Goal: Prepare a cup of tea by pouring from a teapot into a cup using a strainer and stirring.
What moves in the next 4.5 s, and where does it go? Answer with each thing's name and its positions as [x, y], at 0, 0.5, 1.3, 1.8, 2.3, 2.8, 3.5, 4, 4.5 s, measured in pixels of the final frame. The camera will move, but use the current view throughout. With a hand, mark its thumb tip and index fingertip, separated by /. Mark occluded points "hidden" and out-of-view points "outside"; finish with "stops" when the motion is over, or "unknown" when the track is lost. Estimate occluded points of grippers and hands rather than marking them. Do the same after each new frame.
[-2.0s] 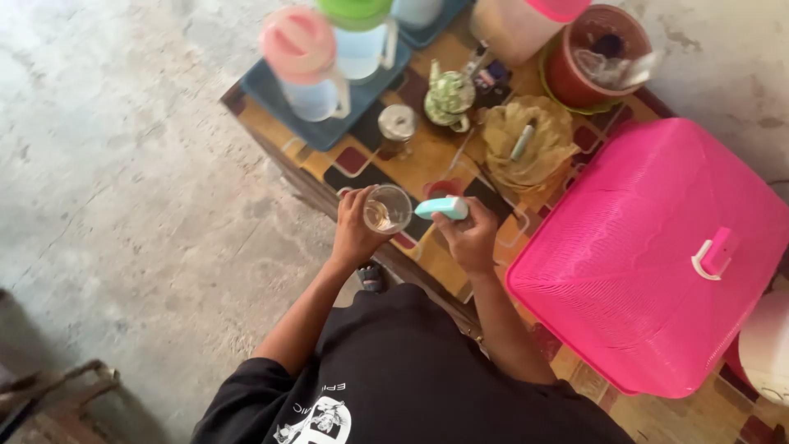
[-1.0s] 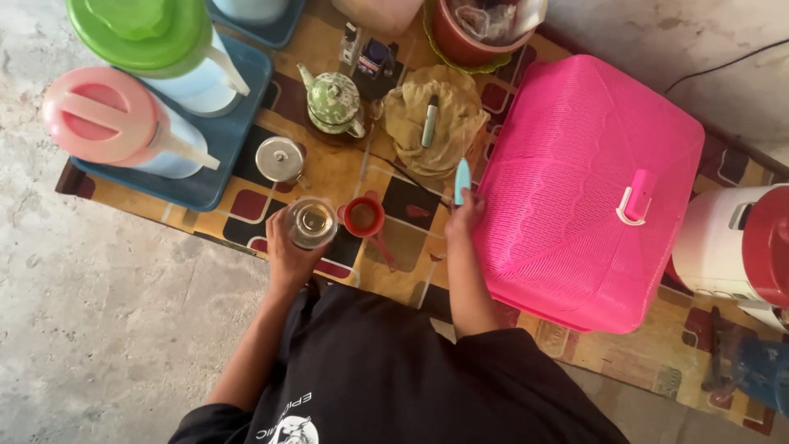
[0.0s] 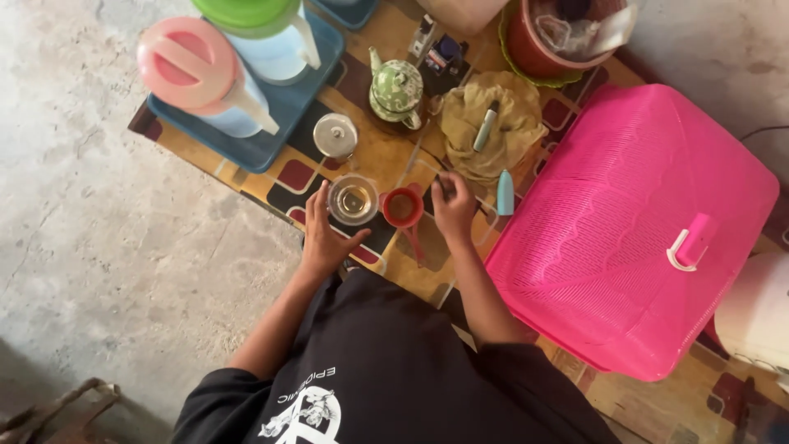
red plastic tea strainer: [402, 207] [414, 197] [359, 200] [370, 199] [369, 206] [364, 207] [350, 176] stops
green and white marbled teapot: [396, 90] [396, 90] [396, 90] [396, 90] [396, 90] [396, 90] [396, 90] [390, 67] [337, 131]
left hand: [367, 232]/[324, 179] [352, 236]/[302, 194] [359, 239]/[319, 193] [354, 240]/[323, 198] [353, 238]/[333, 202] [354, 238]/[338, 203] [348, 238]/[329, 205] [307, 277]/[291, 265] [298, 300]/[281, 288]
right hand: [435, 182]/[442, 175] [421, 222]/[428, 228] [383, 238]/[376, 236] [405, 235]/[393, 238] [390, 256]/[387, 252] [387, 254]/[384, 253] [452, 98]/[453, 90] [456, 83]/[454, 95] [490, 116]/[494, 132]

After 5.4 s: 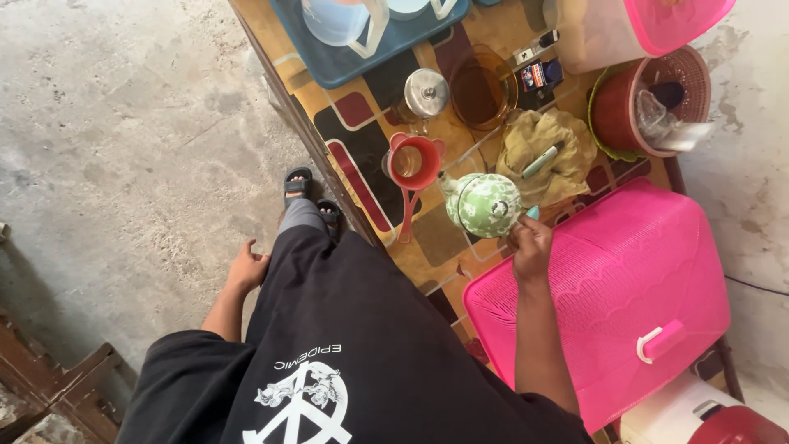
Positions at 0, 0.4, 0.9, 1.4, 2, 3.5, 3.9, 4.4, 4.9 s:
green and white marbled teapot: [485, 205] [481, 213] [485, 215] [482, 212] [479, 213] [505, 221] [533, 204] [583, 218] [571, 222]
left hand: [268, 255]/[251, 239] [268, 255]/[253, 239] [269, 256]/[252, 239] [270, 256]/[254, 240] [271, 253]/[255, 237] [273, 253]/[256, 234] [261, 271]/[241, 257] [226, 299]/[204, 286] [238, 297]/[217, 284]
right hand: [519, 225]/[511, 231] [519, 231]/[506, 231] [523, 232]/[518, 245] [521, 229]/[511, 235] [521, 227]/[512, 233] [549, 228]/[543, 237] [565, 214]/[556, 226] [543, 199]/[539, 210] [533, 199]/[527, 207]

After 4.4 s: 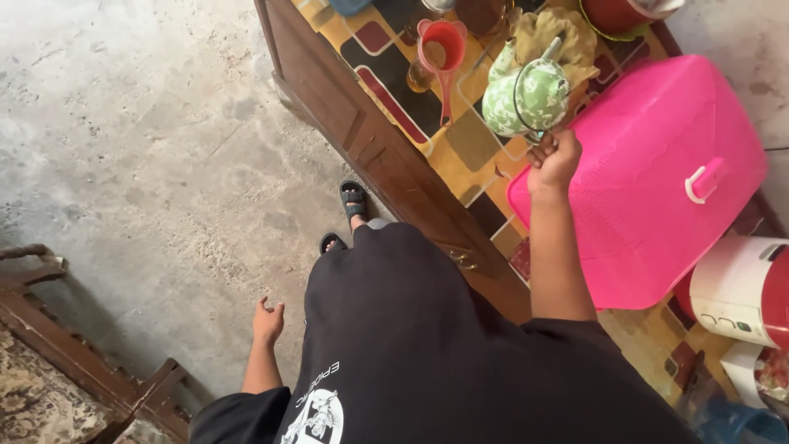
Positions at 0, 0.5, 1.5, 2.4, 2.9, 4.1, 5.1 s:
clear drinking glass: [422, 72] [422, 72] [422, 72] [422, 72] [422, 72] [259, 100] outside
red plastic tea strainer: [441, 47] [441, 47] [441, 47] [441, 47] [441, 47] [244, 87] outside
green and white marbled teapot: [526, 100] [514, 104] [504, 104] [494, 102] [492, 101] [391, 64] outside
left hand: [283, 300]/[263, 292] [293, 296]/[273, 287] [297, 295]/[277, 288] [301, 293]/[283, 286] [303, 272]/[286, 265] [295, 118]/[258, 78] [10, 433]/outside
right hand: [559, 129]/[557, 143] [547, 133]/[542, 143] [538, 126]/[536, 137] [533, 122]/[533, 134] [530, 117]/[529, 127] [447, 60]/[447, 74] outside

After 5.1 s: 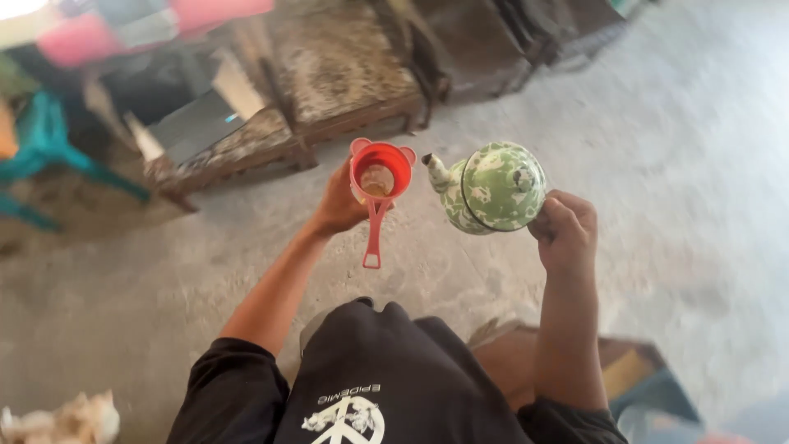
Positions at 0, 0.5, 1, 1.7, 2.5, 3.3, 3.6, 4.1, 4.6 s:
clear drinking glass: [375, 183] [322, 228] [319, 239] [330, 231] [327, 232] [324, 234] [323, 233] [327, 235] [348, 242]
red plastic tea strainer: [381, 171] [321, 223] [319, 235] [323, 231] [315, 235] [310, 237] [308, 237] [312, 239] [334, 242]
green and white marbled teapot: [494, 189] [421, 194] [404, 208] [415, 207] [409, 209] [398, 211] [396, 210] [401, 214] [419, 229]
left hand: [396, 208]/[381, 158] [342, 247]/[301, 208] [338, 256]/[298, 222] [344, 253]/[296, 214] [340, 249]/[297, 219] [340, 252]/[293, 221] [339, 251]/[294, 220] [342, 252]/[302, 222] [361, 259]/[332, 224]
right hand: [554, 205]/[551, 227] [476, 192]/[472, 207] [451, 202]/[460, 219] [460, 195]/[460, 208] [452, 195]/[453, 207] [439, 195]/[445, 209] [437, 194]/[444, 208] [443, 197]/[450, 212] [463, 221]/[463, 235]

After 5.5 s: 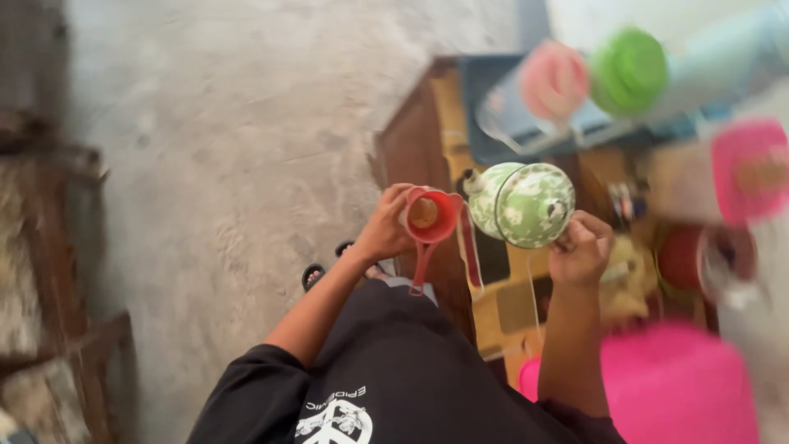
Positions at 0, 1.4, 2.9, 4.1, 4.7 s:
red plastic tea strainer: [430, 216] [594, 234] stops
green and white marbled teapot: [523, 203] [452, 216] [77, 362] [100, 354] [105, 359]
left hand: [432, 241]/[426, 190] [318, 260]/[320, 266] [185, 402]/[152, 418] [167, 401]/[130, 426] [161, 396]/[129, 415]
right hand: [577, 226]/[572, 239] [497, 214]/[496, 227] [74, 332]/[94, 320] [95, 326]/[118, 316] [94, 332]/[121, 322]

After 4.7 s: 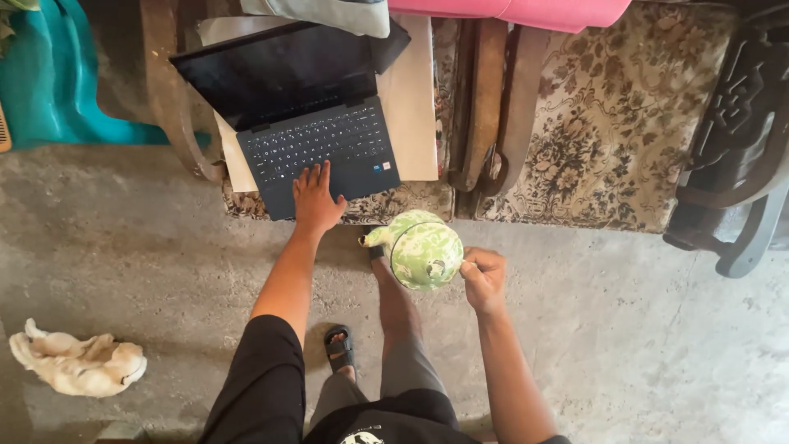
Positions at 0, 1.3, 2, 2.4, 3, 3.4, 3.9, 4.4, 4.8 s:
green and white marbled teapot: [423, 250] [501, 379] outside outside outside outside outside outside outside
left hand: [341, 197]/[324, 161] [352, 355]/[355, 353] outside outside outside outside outside outside outside
right hand: [464, 265]/[464, 275] [549, 421]/[535, 426] outside outside outside outside outside outside outside

